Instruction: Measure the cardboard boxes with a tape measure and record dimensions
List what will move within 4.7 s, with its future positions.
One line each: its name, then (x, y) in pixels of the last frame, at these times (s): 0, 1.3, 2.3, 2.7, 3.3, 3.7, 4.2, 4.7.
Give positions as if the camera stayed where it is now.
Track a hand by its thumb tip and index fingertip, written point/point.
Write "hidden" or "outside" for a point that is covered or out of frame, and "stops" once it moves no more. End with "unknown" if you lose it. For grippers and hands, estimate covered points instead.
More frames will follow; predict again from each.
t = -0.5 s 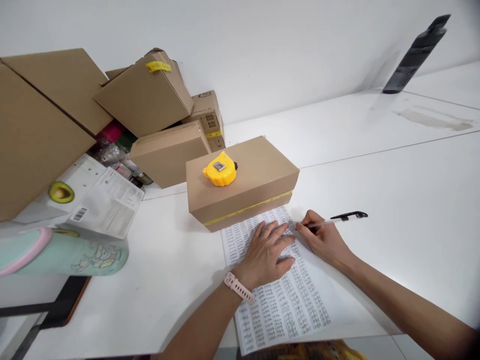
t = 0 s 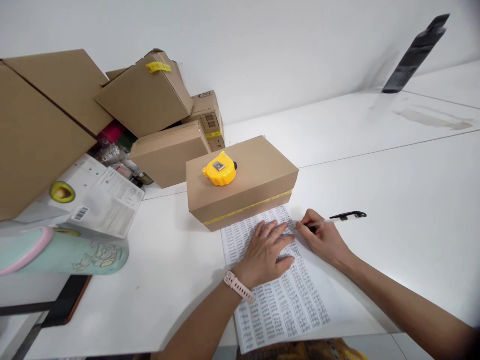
yellow tape measure: (221, 170) (221, 170) (221, 170) (221, 170) (221, 170) (221, 170) (218, 169) (234, 177)
pen with black cap: (330, 219) (330, 219) (329, 218) (329, 219) (330, 219) (324, 238) (319, 243) (319, 243)
left hand: (293, 259)/(295, 238) (293, 259)/(296, 238) (293, 259)/(296, 238) (294, 260)/(297, 239) (293, 260)/(296, 239) (282, 244)/(288, 235) (235, 188)/(195, 161) (255, 191)/(226, 169)
right hand: (296, 223)/(306, 231) (297, 222)/(307, 230) (298, 222)/(307, 229) (298, 222)/(308, 229) (299, 221)/(309, 228) (321, 219)/(306, 214) (324, 221)/(303, 208) (334, 215)/(322, 205)

